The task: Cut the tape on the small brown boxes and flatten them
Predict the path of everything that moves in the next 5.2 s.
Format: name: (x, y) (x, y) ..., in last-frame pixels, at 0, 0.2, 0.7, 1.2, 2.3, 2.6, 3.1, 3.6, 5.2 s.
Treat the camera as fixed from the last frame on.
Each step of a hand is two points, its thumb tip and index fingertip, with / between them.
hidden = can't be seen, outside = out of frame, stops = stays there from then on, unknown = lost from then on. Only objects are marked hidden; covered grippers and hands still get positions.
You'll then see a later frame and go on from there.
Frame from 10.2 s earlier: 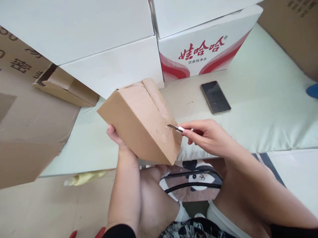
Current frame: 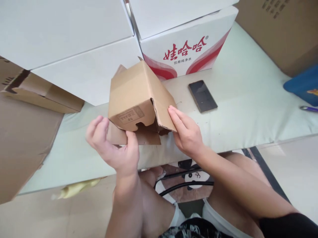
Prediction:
small brown cardboard box: (142, 102) (141, 101) (140, 106) (139, 103) (141, 111) (148, 111) (145, 109) (150, 118) (138, 137)
left hand: (131, 131)/(108, 118) (134, 131)/(121, 119) (102, 134)/(102, 129) (115, 131)/(109, 123) (111, 126)/(110, 126) (102, 122)/(119, 123) (117, 130)/(120, 123) (115, 133)/(120, 121) unknown
right hand: (175, 125)/(162, 109) (174, 125)/(164, 108) (171, 117)/(188, 102) (174, 120)/(175, 106) (178, 121)/(174, 119) (176, 120)/(180, 109) (176, 119)/(179, 101) (180, 127)/(180, 95) (174, 138)/(175, 98)

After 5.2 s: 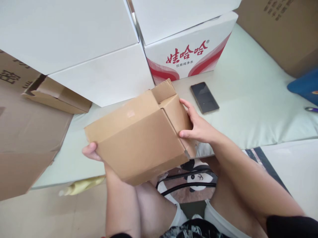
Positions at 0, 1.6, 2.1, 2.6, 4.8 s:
small brown cardboard box: (142, 136) (158, 159) (162, 154) (155, 129) (245, 56)
black smartphone: (204, 97) (204, 97) (204, 97) (204, 97) (196, 104)
right hand: (175, 137)/(177, 100) (185, 120)/(178, 133) (192, 106)/(191, 104) (188, 118)/(183, 116) (209, 97)/(216, 84)

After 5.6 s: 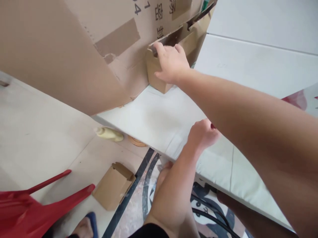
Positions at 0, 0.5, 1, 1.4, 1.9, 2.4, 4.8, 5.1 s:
small brown cardboard box: (166, 66) (185, 84) (304, 148) (287, 165) (298, 158) (292, 153) (264, 153) (265, 156)
left hand: (220, 128)/(215, 132) (254, 159)/(241, 161) unknown
right hand: (157, 69)/(155, 52) (205, 102)/(196, 103) outside outside outside outside outside/(311, 151) (304, 186)/(291, 153)

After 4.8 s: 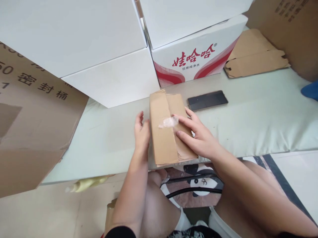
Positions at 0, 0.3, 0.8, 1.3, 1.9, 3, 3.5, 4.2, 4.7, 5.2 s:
small brown cardboard box: (171, 128) (158, 136) (156, 135) (157, 135) (157, 136) (160, 135) (161, 136) (159, 136) stops
white utility knife: (177, 128) (177, 128) (177, 128) (183, 125) (179, 121) (195, 148) (188, 149) (179, 165) (172, 164) (167, 162)
left hand: (149, 117)/(147, 113) (154, 127)/(153, 117) (158, 132)/(156, 122) (157, 132)/(156, 122) (146, 132)/(154, 124) (148, 138)/(161, 125) (148, 139)/(161, 126) (149, 139)/(162, 128) stops
right hand: (175, 132)/(171, 116) (165, 148)/(158, 127) (172, 136)/(166, 120) (187, 128)/(182, 120) (182, 125)/(177, 118) (180, 140)/(183, 148) (173, 141)/(174, 148) (167, 147)/(160, 147) (162, 148)/(157, 141) (163, 142)/(158, 139)

